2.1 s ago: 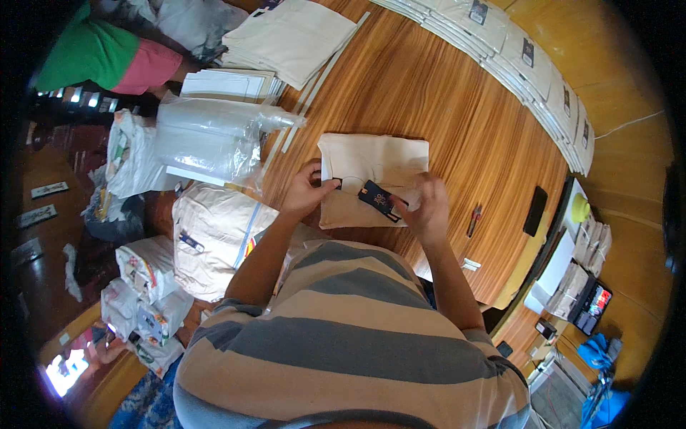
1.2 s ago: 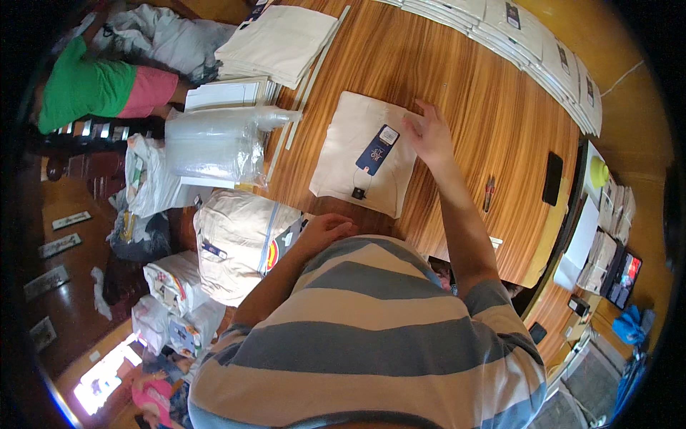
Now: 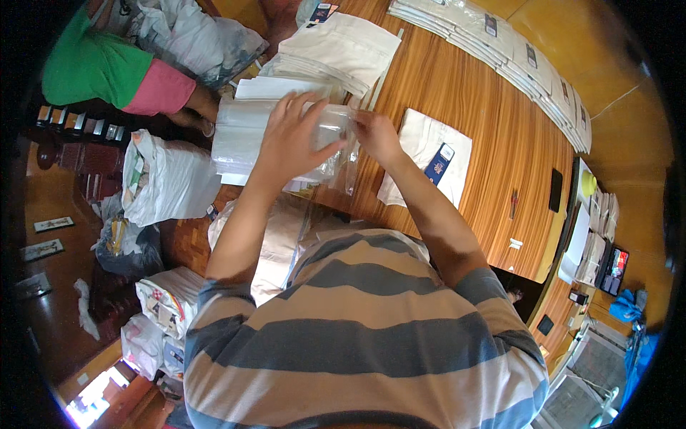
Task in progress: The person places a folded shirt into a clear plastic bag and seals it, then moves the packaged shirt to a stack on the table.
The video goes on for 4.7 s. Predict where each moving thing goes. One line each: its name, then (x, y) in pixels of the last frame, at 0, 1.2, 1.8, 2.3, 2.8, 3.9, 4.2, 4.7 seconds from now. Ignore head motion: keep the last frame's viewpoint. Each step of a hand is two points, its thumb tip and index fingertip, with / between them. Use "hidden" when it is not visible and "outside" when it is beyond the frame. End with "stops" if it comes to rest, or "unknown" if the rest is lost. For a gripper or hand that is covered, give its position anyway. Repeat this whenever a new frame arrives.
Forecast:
left hand: (339, 145)/(330, 100) (358, 126)/(359, 101) (322, 111)/(302, 77) (345, 125)/(331, 92) (341, 117)/(332, 103) (342, 117)/(335, 99) (340, 113)/(337, 95) (350, 114)/(341, 92)
right hand: (354, 128)/(352, 122) (369, 113)/(370, 108) (397, 105)/(393, 108) (339, 110)/(336, 103) (361, 108)/(359, 102) (369, 106)/(362, 104) (430, 98)/(426, 95) (390, 118)/(390, 111)

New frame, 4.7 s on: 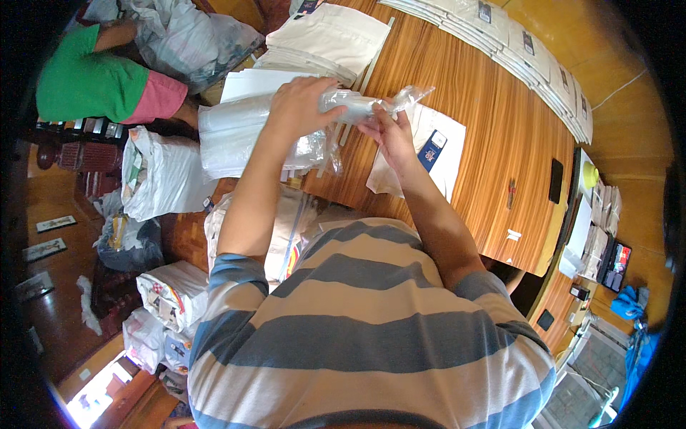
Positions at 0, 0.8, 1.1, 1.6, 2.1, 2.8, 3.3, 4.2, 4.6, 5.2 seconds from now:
bundle of clear plastic bags: (268, 133) (268, 104) (347, 105) (348, 132) (356, 130) (367, 133) (364, 136) (347, 107) (347, 107) (366, 101)
single clear plastic bag: (375, 106) (314, 31) (342, 15) (300, 108) (327, 93) (363, 52) (490, 80) (475, 71) (439, 140) (391, 60)
left hand: (337, 102)/(329, 81) (212, 123)/(191, 117) (326, 142)/(302, 120) (286, 136)/(273, 107) (346, 112)/(338, 86) (367, 121)/(352, 84) (365, 127)/(361, 87) (225, 148)/(206, 142) (284, 192)/(294, 196) (372, 106)/(338, 81)
right hand: (380, 106)/(382, 99) (284, 62)/(290, 59) (344, 68)/(351, 50) (317, 117)/(308, 97) (333, 76)/(313, 71) outside unknown

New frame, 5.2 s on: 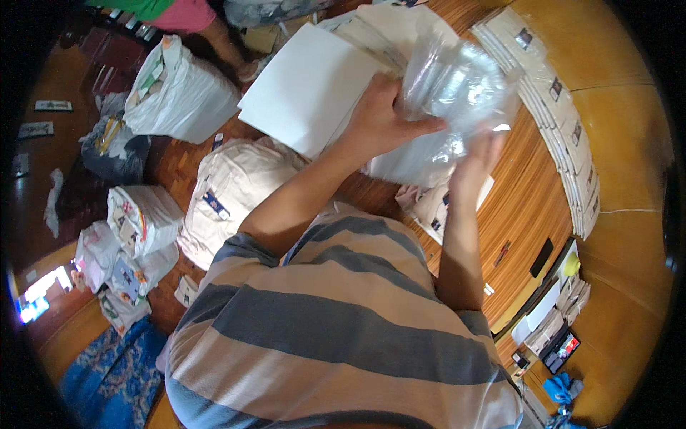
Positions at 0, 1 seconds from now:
bundle of clear plastic bags: (434, 123) (325, 100)
single clear plastic bag: (472, 97) (519, 175)
left hand: (437, 131)/(413, 89) (331, 163)/(333, 115)
right hand: (484, 122)/(490, 106) (547, 189)/(538, 183)

